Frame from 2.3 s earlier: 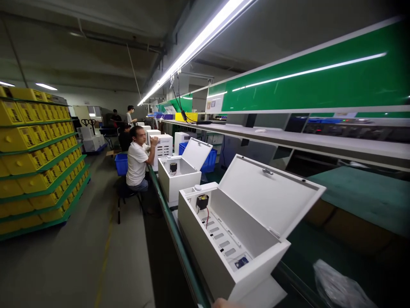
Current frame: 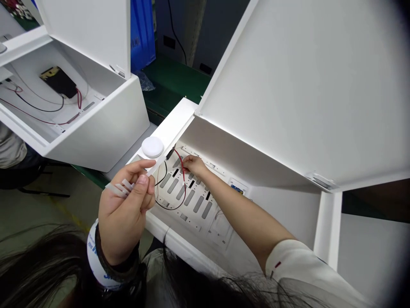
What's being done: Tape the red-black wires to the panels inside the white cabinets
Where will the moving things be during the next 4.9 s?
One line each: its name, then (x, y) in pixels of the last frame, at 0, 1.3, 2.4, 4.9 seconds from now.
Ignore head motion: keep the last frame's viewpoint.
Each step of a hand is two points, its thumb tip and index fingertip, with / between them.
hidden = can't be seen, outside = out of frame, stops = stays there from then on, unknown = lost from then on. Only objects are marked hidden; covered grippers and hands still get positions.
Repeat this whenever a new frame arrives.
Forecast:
right hand: (183, 165)/(183, 163) (179, 172)/(177, 173) (180, 173)/(178, 176) (174, 171)/(177, 171)

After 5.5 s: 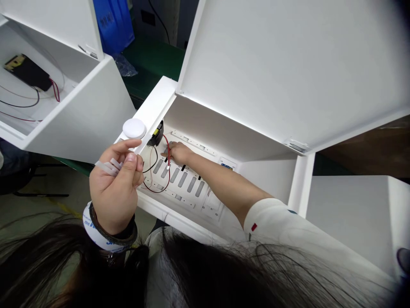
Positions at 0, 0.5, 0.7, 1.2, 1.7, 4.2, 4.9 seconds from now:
bunch of small white strips: (109, 166) (113, 164) (118, 165) (124, 163) (134, 160) (115, 152) (116, 152)
left hand: (138, 153)/(139, 142) (141, 152)/(139, 138) (148, 153)/(145, 139) (152, 155)/(153, 150) (154, 153)/(155, 147) (134, 146)/(138, 145) (134, 148)/(138, 146)
right hand: (166, 156)/(164, 156) (182, 162)/(177, 164) (178, 160)/(166, 155) (190, 164)/(185, 164) (167, 158)/(156, 163) (161, 159)/(164, 160) (160, 157)/(164, 160)

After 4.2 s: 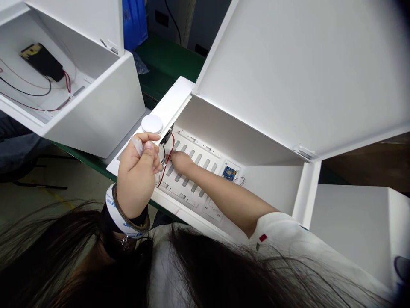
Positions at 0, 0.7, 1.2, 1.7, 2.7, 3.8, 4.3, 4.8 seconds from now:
left hand: (155, 141)/(159, 139) (156, 143)/(159, 141) (158, 142)/(161, 140) (159, 142)/(161, 140) (158, 140)/(161, 140) (144, 129)/(161, 141) (147, 132)/(164, 142) (149, 131)/(165, 143)
right hand: (168, 157)/(170, 159) (167, 156)/(170, 159) (174, 161)/(176, 164) (171, 157)/(173, 159) (187, 161)/(177, 158) unknown

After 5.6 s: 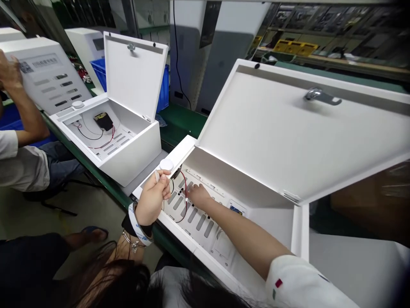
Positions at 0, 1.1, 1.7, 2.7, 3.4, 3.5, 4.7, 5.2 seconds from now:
bunch of small white strips: (157, 176) (159, 180) (161, 179) (164, 180) (165, 180) (165, 180) (169, 180) (176, 186)
small white strip: hidden (204, 195) (197, 203) (195, 204) hidden hidden hidden hidden
left hand: (169, 173)/(169, 175) (169, 179)/(174, 170) (172, 181)/(176, 169) (174, 181)/(179, 170) (176, 182)/(181, 172) (176, 182)/(181, 172) (177, 183)/(180, 171) (189, 188)/(185, 198)
right hand: (193, 198)/(186, 192) (209, 193)/(205, 191) (201, 204)/(197, 203) (200, 206)/(196, 204) (197, 202)/(190, 198) (197, 203)/(190, 198) (215, 219)/(203, 208) (196, 191)/(187, 189)

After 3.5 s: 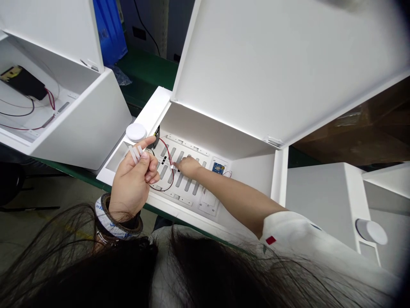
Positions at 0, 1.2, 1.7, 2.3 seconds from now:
bunch of small white strips: (136, 153) (141, 151) (152, 157) (143, 145)
small white strip: hidden hidden (165, 157) (189, 160)
left hand: (151, 153)/(156, 138) (153, 153)/(154, 137) (170, 156)/(168, 169) (152, 150)/(156, 140)
right hand: (182, 167)/(175, 164) (201, 178)/(189, 171) (179, 158)/(167, 158) (195, 158)/(189, 159)

